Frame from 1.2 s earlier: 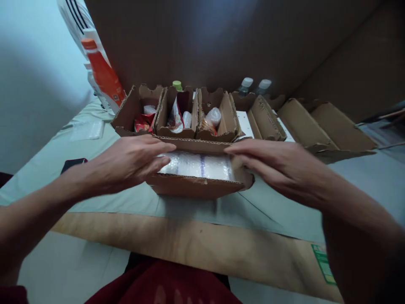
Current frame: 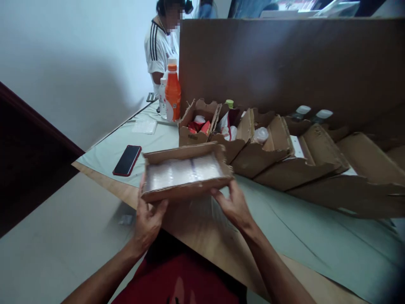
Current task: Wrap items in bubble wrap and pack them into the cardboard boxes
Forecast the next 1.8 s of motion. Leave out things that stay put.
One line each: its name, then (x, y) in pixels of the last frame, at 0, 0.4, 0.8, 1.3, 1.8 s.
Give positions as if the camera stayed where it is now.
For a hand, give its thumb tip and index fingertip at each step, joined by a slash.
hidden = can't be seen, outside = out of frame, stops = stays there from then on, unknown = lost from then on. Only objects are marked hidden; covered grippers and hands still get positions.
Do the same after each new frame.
cardboard box holding bubble-wrapped items: (186, 173) (144, 159) (168, 129) (172, 127) (172, 127)
right hand: (212, 187)/(216, 169) (168, 153)/(168, 138) (179, 175)/(175, 165) (177, 187)/(172, 178) (265, 267)/(254, 253)

